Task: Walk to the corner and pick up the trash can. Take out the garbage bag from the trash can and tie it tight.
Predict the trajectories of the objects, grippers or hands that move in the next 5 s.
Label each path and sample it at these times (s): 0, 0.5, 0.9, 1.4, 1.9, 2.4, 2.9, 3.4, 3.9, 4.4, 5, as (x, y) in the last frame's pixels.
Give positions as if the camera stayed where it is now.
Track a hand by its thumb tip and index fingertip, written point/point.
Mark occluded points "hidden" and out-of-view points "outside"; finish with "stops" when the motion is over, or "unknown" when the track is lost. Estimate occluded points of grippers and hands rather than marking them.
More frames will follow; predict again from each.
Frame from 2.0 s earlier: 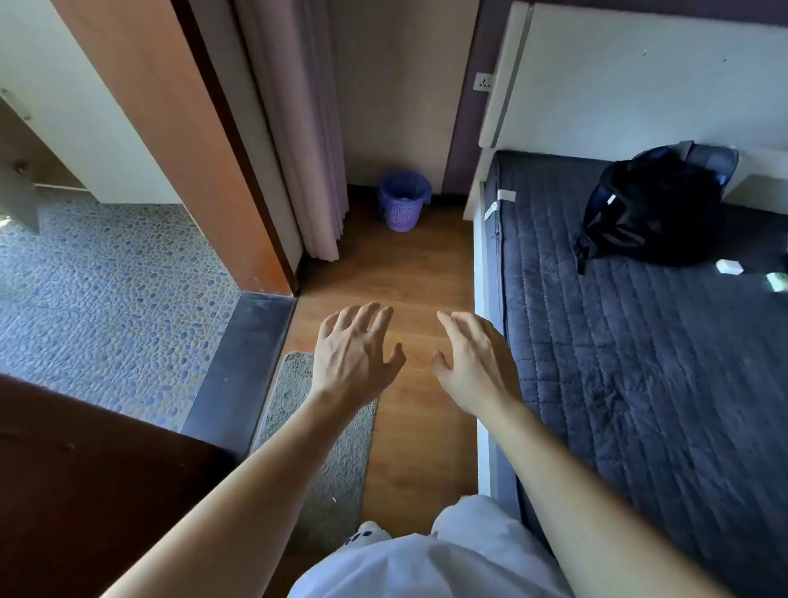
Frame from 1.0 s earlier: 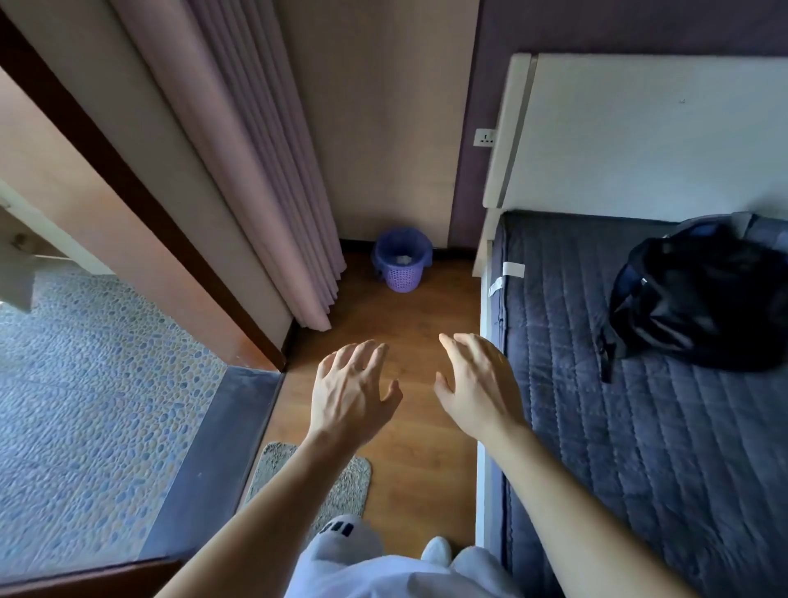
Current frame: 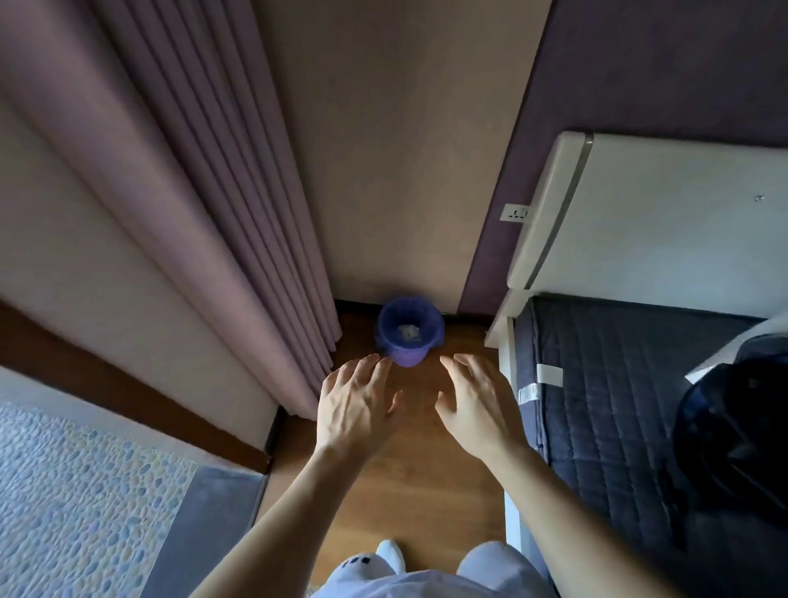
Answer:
left hand: (398, 398)/(385, 366) (406, 318)/(396, 293) (427, 252)/(415, 241) (411, 242)/(397, 233) (403, 277)/(390, 269) (404, 323)/(401, 313) (392, 323)/(384, 313) (401, 325)/(392, 314) (423, 328)/(420, 321) (431, 329)/(429, 331) (401, 322)/(400, 322)
right hand: (442, 399)/(443, 365) (449, 324)/(449, 302) (469, 256)/(466, 242) (456, 245)/(454, 232) (447, 285)/(447, 267) (435, 319)/(436, 309) (445, 312)/(446, 306) (437, 341)/(438, 336) (439, 326)/(439, 326) (447, 312)/(453, 311) (434, 308)/(432, 314)

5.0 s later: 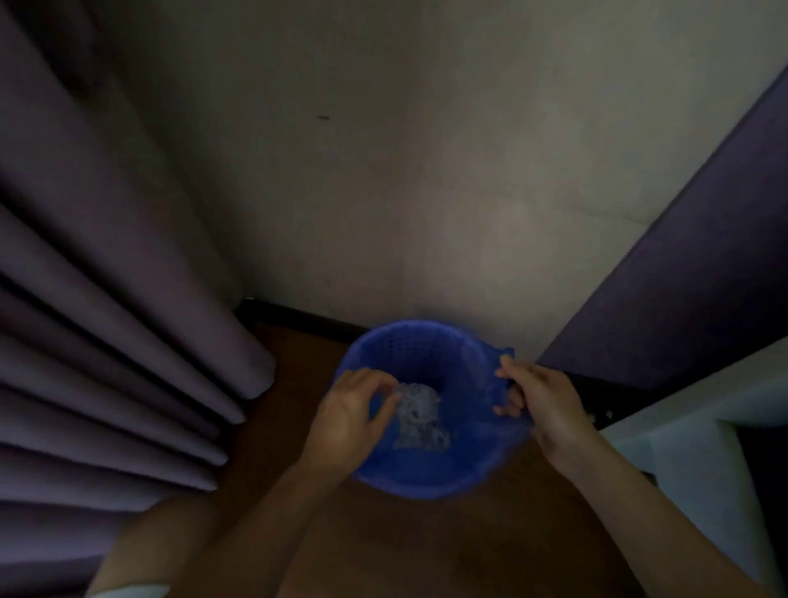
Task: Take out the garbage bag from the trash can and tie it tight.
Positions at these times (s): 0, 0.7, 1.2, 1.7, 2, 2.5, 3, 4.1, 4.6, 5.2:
blue plastic garbage bag: (425, 411) (420, 413) (422, 413) (421, 416) (415, 418) (420, 414) (418, 407) (407, 392) (400, 390) (400, 403)
left hand: (395, 396)/(395, 390) (332, 396)/(343, 408) (342, 423)/(352, 421) (328, 366)/(327, 382) (316, 382)/(299, 398) (355, 348)/(359, 362) (352, 316)/(363, 324) (330, 286)/(347, 304) (361, 278)/(380, 282) (401, 361)/(394, 286)
right hand: (503, 361)/(494, 379) (465, 347)/(446, 354) (457, 347)/(436, 356) (480, 341)/(457, 345) (490, 336)/(466, 337) (488, 328)/(465, 334) (497, 326)/(469, 323) (504, 313)/(505, 344) (445, 341)/(474, 259) (405, 334)/(412, 352)

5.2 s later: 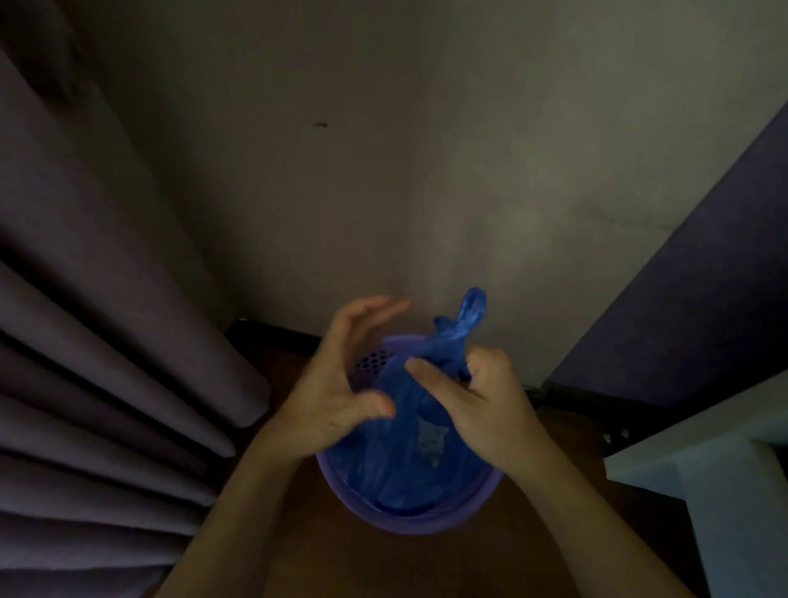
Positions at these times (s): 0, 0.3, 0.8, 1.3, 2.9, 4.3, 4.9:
blue plastic garbage bag: (406, 434) (408, 439) (408, 425) (399, 439) (427, 443) (431, 442) (425, 443)
left hand: (412, 391)/(398, 303) (397, 349)/(407, 371) (316, 314)/(329, 337) (331, 323)/(348, 346) (422, 407)/(426, 376) (439, 387)/(444, 355) (428, 377)/(432, 379)
right hand: (413, 358)/(420, 377) (423, 353)/(441, 323) (553, 398)/(553, 328) (440, 353)/(433, 369) (436, 386)/(449, 397) (458, 342)/(447, 356) (435, 374)/(432, 394)

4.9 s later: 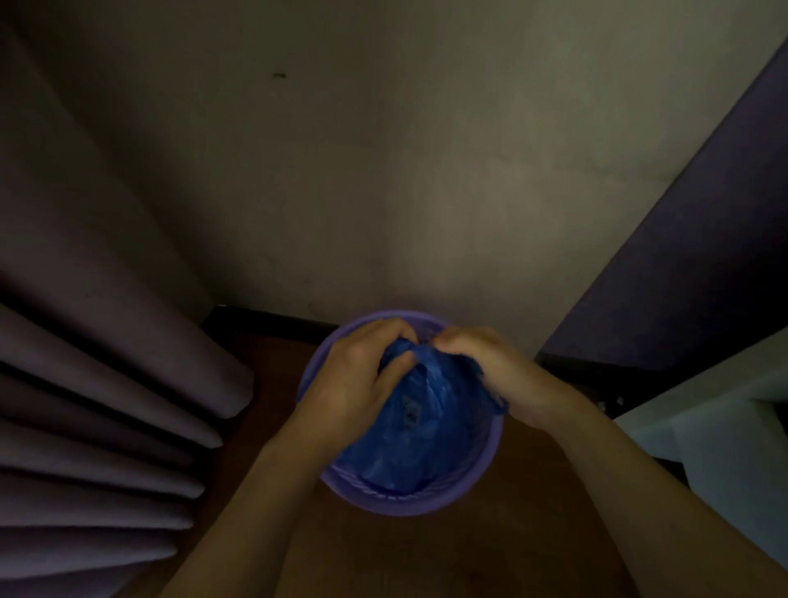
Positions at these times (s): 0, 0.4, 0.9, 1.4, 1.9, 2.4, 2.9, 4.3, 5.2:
blue plastic garbage bag: (412, 422) (414, 421) (405, 419) (403, 423) (397, 418) (387, 410) (385, 413) (372, 415) hidden
left hand: (414, 351)/(417, 353) (426, 349)/(441, 362) (422, 349)/(432, 352) (414, 343)/(425, 351) (402, 332)/(395, 360) (391, 337)/(373, 354) (369, 338)/(353, 371) (292, 299)/(305, 324) unknown
right hand: (421, 348)/(419, 369) (431, 346)/(423, 364) (417, 374)/(428, 353) (412, 363)/(425, 352) (414, 364)/(420, 369) (444, 353)/(457, 362) (506, 285)/(534, 337) (510, 288)/(500, 302) unknown

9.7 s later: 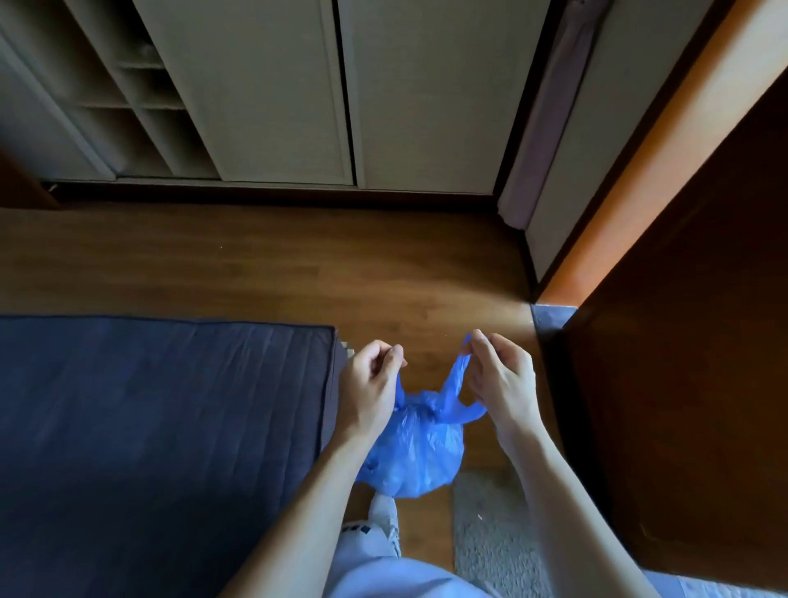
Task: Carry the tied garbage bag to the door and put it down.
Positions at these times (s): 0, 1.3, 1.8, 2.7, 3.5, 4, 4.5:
blue plastic garbage bag: (415, 444) (425, 157) (367, 160) (198, 128) (84, 100) outside outside
left hand: (396, 350)/(399, 373) (386, 142)/(395, 150) (320, 131)/(330, 136) (150, 119)/(162, 124) (49, 98)/(60, 102) outside outside
right hand: (475, 335)/(465, 365) (442, 118)/(442, 130) (365, 106)/(366, 118) (177, 88)/(184, 95) (68, 74)/(73, 76) outside outside

